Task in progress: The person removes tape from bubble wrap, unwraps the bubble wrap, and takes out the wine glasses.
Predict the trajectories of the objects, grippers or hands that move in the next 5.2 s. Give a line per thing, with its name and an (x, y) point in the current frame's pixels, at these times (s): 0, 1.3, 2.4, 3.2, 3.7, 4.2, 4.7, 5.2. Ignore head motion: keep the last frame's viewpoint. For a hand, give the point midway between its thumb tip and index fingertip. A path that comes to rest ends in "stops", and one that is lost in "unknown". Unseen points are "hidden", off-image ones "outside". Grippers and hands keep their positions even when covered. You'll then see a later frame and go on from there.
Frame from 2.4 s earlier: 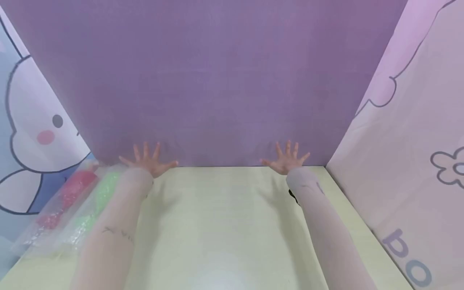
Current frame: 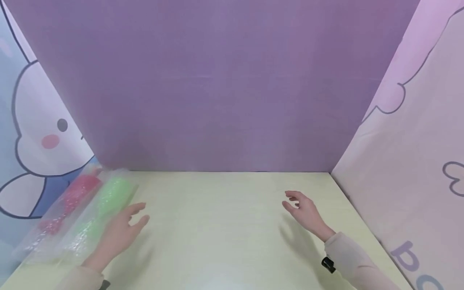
green plastic wine glass: (106, 207) (107, 206) (165, 209) (206, 213) (204, 215) (204, 214) (219, 215) (229, 216)
clear bubble wrap sheet: (100, 217) (103, 216) (162, 219) (205, 227) (203, 229) (202, 227) (219, 227) (229, 228)
left hand: (144, 209) (101, 193) (150, 211) (191, 219) (188, 216) (189, 216) (206, 218) (217, 220)
right hand: (283, 198) (272, 214) (259, 222) (237, 231) (224, 227) (211, 227) (228, 224) (239, 221)

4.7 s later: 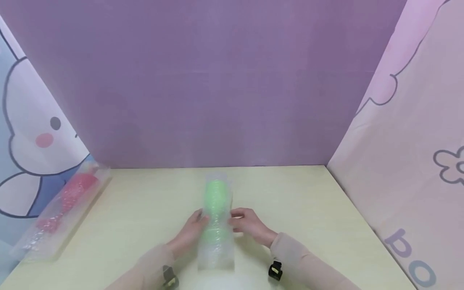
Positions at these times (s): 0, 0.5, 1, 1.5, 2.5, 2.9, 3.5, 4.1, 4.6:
green plastic wine glass: (217, 209) (227, 210) (226, 210) (227, 209) (226, 209) (227, 208) (227, 210) (226, 210) hidden
clear bubble wrap sheet: (217, 222) (227, 221) (226, 222) (227, 222) (227, 222) (228, 222) (227, 222) (227, 222) hidden
left hand: (204, 212) (215, 215) (216, 200) (228, 202) stops
right hand: (226, 218) (237, 215) (235, 215) (235, 216) (230, 209) (229, 209) (231, 211) (233, 210) unknown

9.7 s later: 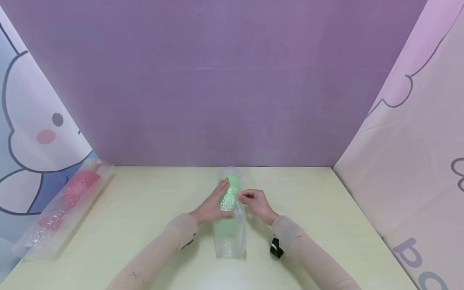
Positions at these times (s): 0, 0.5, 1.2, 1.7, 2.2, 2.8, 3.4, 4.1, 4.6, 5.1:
right hand: (237, 197) (238, 196) (238, 196) (240, 196) (248, 199) (254, 203) (259, 204) (258, 195) (243, 213) (244, 208)

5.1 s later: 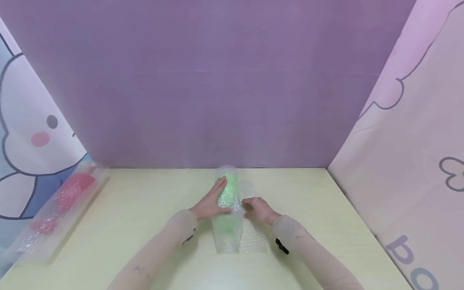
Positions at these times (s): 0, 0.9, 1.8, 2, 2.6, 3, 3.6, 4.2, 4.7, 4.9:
green plastic wine glass: (227, 199) (219, 198) (214, 199) (214, 199) (211, 200) (208, 200) stops
clear bubble wrap sheet: (235, 211) (230, 212) (227, 212) (227, 213) (225, 213) (224, 212) (223, 213) (222, 212) (216, 214) (212, 214)
left hand: (228, 195) (214, 194) (204, 195) (211, 201) (216, 224) (208, 228) (203, 224) (193, 216) (174, 209) (165, 208)

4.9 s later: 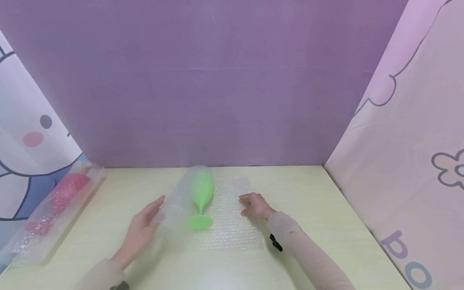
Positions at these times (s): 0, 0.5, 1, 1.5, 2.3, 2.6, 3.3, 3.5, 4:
clear bubble wrap sheet: (208, 212) (197, 211) (193, 212) stops
left hand: (160, 207) (139, 202) (124, 210) (117, 223) (157, 216) stops
right hand: (239, 206) (239, 206) (239, 206) (238, 206) (238, 206) (238, 206) (238, 205) (238, 197) (212, 183)

